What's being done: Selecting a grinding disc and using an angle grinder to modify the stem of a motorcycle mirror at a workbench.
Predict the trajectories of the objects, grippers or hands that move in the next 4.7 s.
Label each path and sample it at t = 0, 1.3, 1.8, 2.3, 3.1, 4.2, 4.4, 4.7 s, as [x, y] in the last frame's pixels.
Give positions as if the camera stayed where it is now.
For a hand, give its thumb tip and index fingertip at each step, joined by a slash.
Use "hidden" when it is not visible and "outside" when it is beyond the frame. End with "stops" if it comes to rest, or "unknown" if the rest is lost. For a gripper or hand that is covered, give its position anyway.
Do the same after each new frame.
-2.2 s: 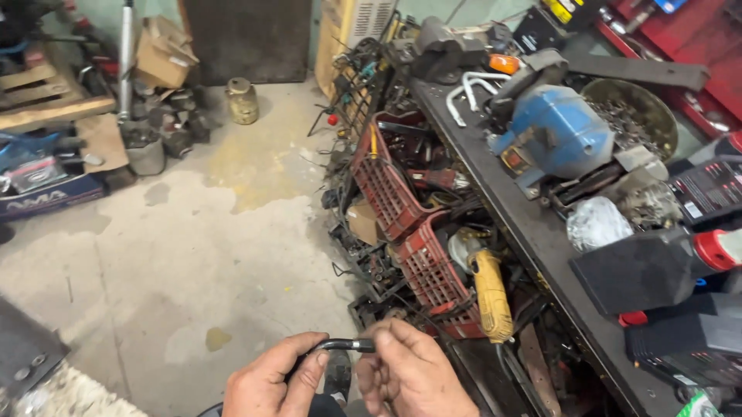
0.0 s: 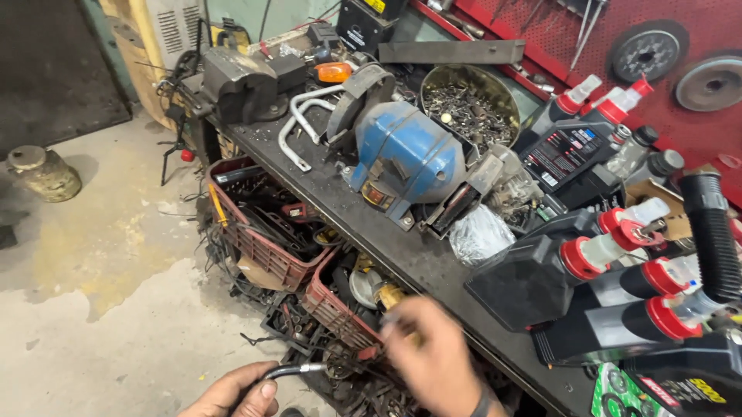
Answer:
yellow angle grinder: [383, 294] hidden hidden hidden outside outside outside outside

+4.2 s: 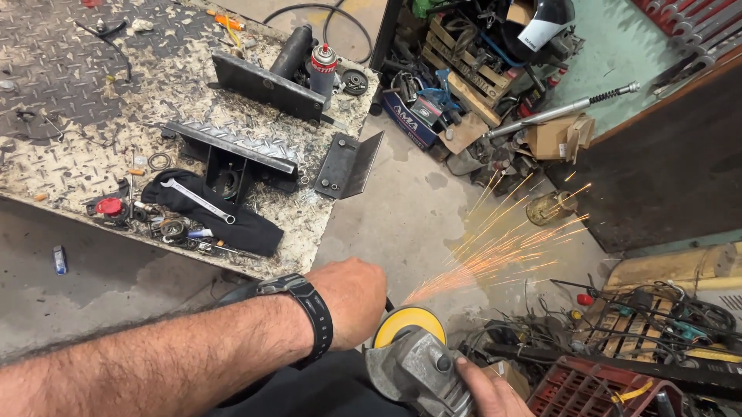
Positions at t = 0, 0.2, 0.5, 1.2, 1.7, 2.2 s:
right hand: [439, 407]/[459, 354] [442, 404]/[461, 353] [451, 404]/[462, 355] [446, 404]/[466, 352] [450, 400]/[469, 353] [457, 404]/[471, 357]

